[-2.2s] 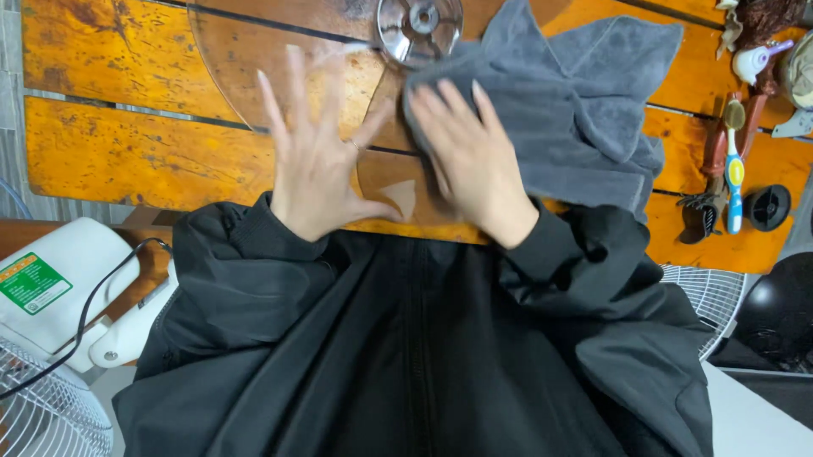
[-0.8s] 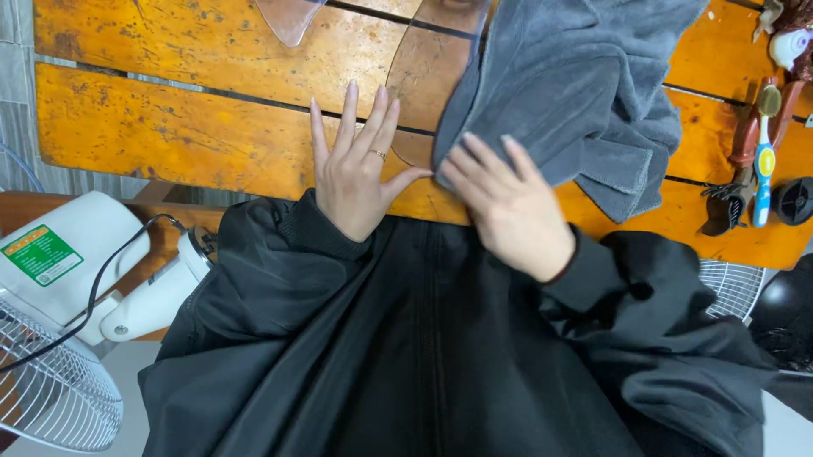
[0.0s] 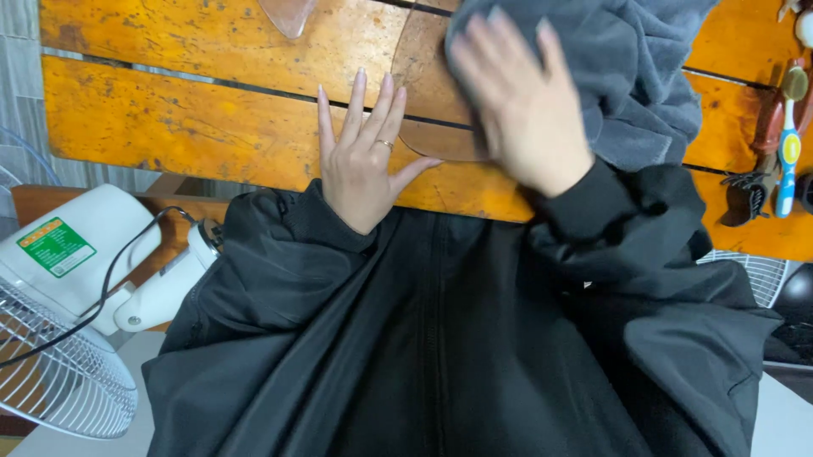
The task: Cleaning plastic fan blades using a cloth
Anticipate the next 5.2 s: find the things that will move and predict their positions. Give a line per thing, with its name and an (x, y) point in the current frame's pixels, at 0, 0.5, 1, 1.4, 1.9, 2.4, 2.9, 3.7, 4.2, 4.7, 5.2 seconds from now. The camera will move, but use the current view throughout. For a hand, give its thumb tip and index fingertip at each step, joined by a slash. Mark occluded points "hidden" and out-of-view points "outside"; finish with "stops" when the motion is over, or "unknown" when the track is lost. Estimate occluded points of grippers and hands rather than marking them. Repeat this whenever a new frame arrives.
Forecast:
transparent brown three-blade fan propeller: (429, 38) (451, 32) (402, 54) (429, 40) (422, 40) (463, 41) outside (482, 32) (479, 138) (460, 137) (479, 135)
gray cloth: (610, 76) (602, 77) (580, 69) (562, 87) (566, 85) (630, 106) (639, 87) (680, 128) (701, 145) (669, 106) (693, 67)
left hand: (440, 157)/(400, 87) (439, 153)/(397, 84) (437, 147)/(407, 89) (426, 147)/(393, 81) (432, 149)/(404, 88) (343, 116)/(338, 90) (405, 63)/(392, 15) (497, 53)/(448, 8) (460, 179)/(452, 125) (445, 181)/(443, 129) (459, 182)/(460, 118)
right hand: (490, 98)/(457, 39) (540, 156)/(537, 91) (434, 77)/(422, 9) (450, 183)/(432, 134) (451, 170)/(429, 124) (749, 168)/(753, 139) (662, 181)/(655, 162) (737, 172)/(758, 151) (596, 162)/(633, 35) (542, 121)/(531, 62) (600, 41)/outside

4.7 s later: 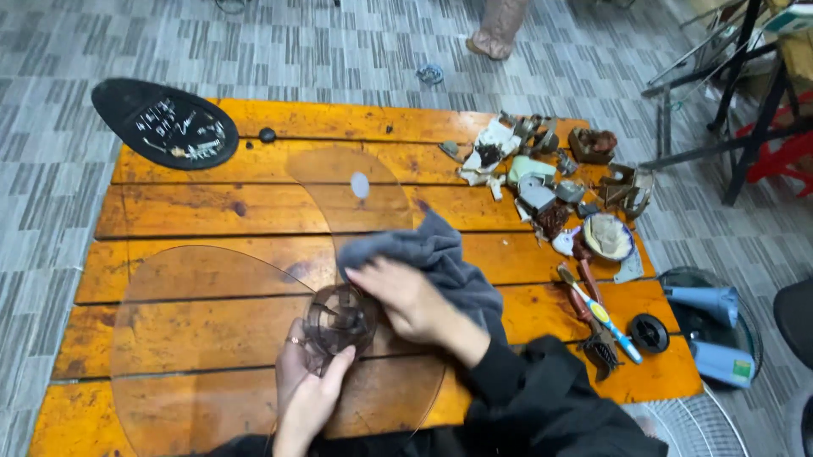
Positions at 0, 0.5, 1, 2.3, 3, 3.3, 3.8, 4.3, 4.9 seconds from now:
transparent brown three-blade fan propeller: (340, 320) (351, 316) (351, 318) (321, 316) (329, 324) (344, 329) (353, 336) (377, 336) (400, 351)
gray cloth: (434, 269) (426, 251) (408, 242) (413, 273) (417, 271) (423, 271) (420, 279) (435, 268) (449, 251)
left hand: (347, 354)/(336, 322) (355, 351)/(344, 313) (356, 350)/(343, 311) (326, 354)/(307, 325) (334, 360)/(316, 328) (343, 366)/(330, 349) (351, 375)/(338, 341) (373, 376)/(360, 348) (392, 388)/(381, 351)
right hand: (382, 298)/(354, 272) (386, 256)/(360, 242) (370, 243)/(336, 232) (400, 214)/(394, 207) (404, 218)/(392, 213) (423, 198)/(414, 191) (406, 239)/(395, 237) (443, 202)/(433, 192) (447, 217)/(439, 210)

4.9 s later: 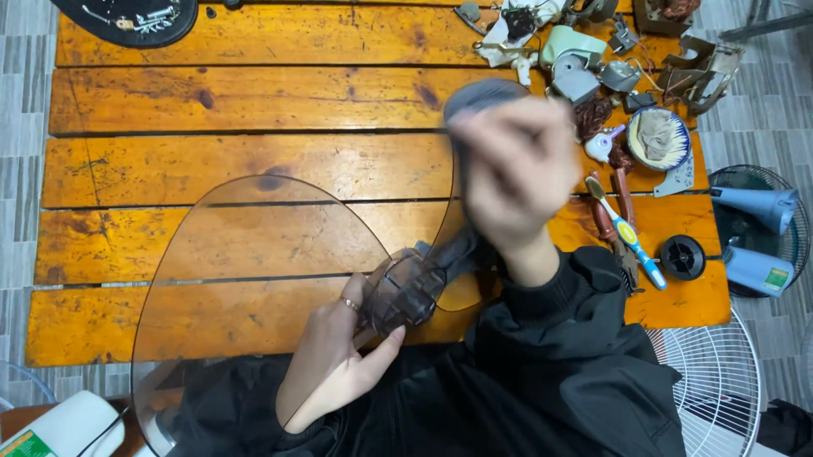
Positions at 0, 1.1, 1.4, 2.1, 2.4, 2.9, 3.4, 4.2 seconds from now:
transparent brown three-blade fan propeller: (404, 292) (287, 109) (281, 106) (336, 183) (338, 191) (335, 196) (345, 202) (357, 212)
gray cloth: (467, 178) (424, 133) (521, 85) (492, 174) (403, 200) (416, 180) (422, 185) (421, 203)
left hand: (395, 333)/(382, 291) (284, 164)/(251, 119) (254, 136)/(257, 126) (324, 199)/(326, 192) (330, 210)/(335, 194) (291, 232)/(296, 223) (317, 299)/(302, 293) (325, 306)/(301, 301)
right hand: (468, 129)/(457, 119) (518, 34)/(527, 16) (614, 11)/(629, 0) (540, 74)/(555, 63) (370, 130)/(361, 119) (344, 191)/(344, 192) (347, 199)/(338, 198) (348, 227)/(342, 225)

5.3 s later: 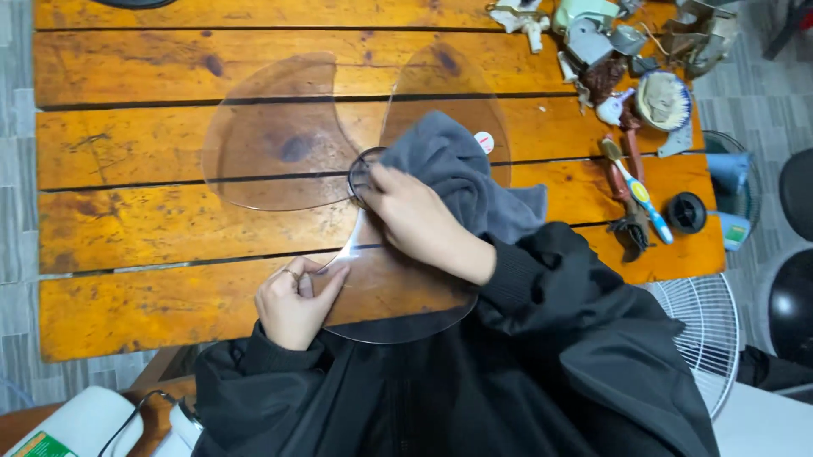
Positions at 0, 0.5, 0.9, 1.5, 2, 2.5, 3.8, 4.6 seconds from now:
transparent brown three-blade fan propeller: (375, 178) (376, 180) (378, 184) (376, 187) (377, 183) (383, 188) stops
gray cloth: (460, 175) (463, 179) (464, 181) (469, 179) (472, 178) (468, 182) (465, 182) (456, 191)
right hand: (382, 208)/(372, 205) (390, 200)/(379, 202) (400, 209)/(395, 211) (384, 190)/(376, 195) (397, 185)/(393, 190) (403, 196)/(394, 193) (400, 210)/(386, 185) (412, 236)/(391, 221)

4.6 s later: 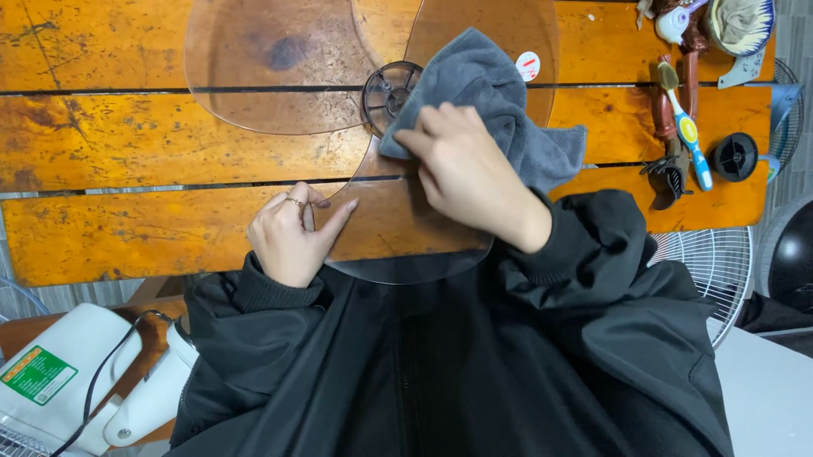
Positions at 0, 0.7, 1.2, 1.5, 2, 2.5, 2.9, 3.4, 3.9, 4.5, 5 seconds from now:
transparent brown three-blade fan propeller: (396, 100) (394, 101) (378, 80) (367, 71) (350, 55) (346, 55) (348, 56) (356, 78) (361, 84) (352, 86) (349, 99)
gray cloth: (485, 112) (473, 152) (474, 128) (468, 120) (470, 103) (466, 105) (476, 97) (475, 97) (501, 85) (521, 82) (523, 97)
left hand: (352, 206)/(320, 213) (352, 213)/(320, 213) (366, 267)/(333, 192) (370, 261)/(337, 188) (362, 240)/(339, 192) (354, 231)/(338, 205) (352, 230)/(337, 208) (350, 226)/(334, 204) stops
right hand: (425, 163)/(402, 143) (383, 216)/(360, 193) (391, 155)/(371, 132) (382, 181)/(359, 161) (369, 155)/(363, 127) (386, 193)/(355, 168) (391, 168)/(369, 144) (378, 154)/(357, 127) (455, 119)/(436, 95) (496, 139)/(467, 106) (454, 116)/(429, 82)

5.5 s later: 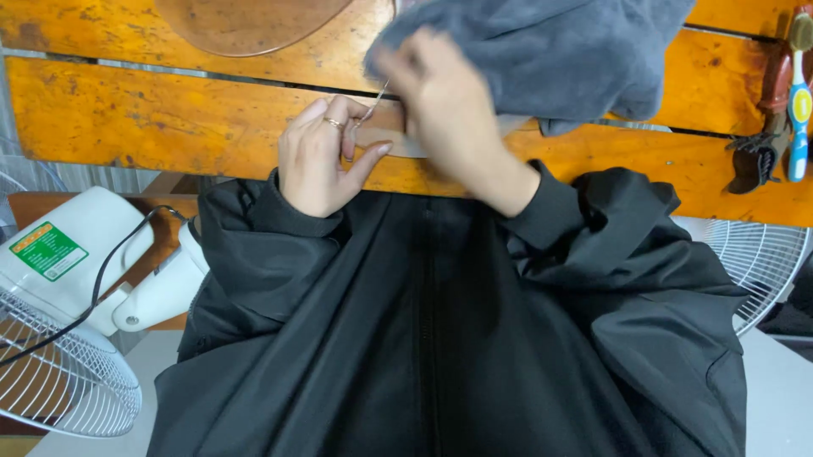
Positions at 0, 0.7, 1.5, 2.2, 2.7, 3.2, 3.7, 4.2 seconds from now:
transparent brown three-blade fan propeller: (343, 15) outside outside outside outside outside outside outside
gray cloth: (553, 57) (574, 73) (609, 69) (611, 79) (612, 79) (631, 74) outside outside
left hand: (382, 144)/(367, 113) (418, 160)/(378, 130) (392, 128)/(383, 125) (405, 96)/(380, 101) (406, 120)/(388, 116) (407, 131)/(397, 124) (435, 152)/(439, 92) (436, 151)/(441, 96)
right hand: (411, 85)/(380, 53) (487, 157)/(459, 138) (504, 153)/(484, 131) (519, 159)/(502, 141) (508, 162)/(490, 143) (711, 49)/(713, 29) outside outside

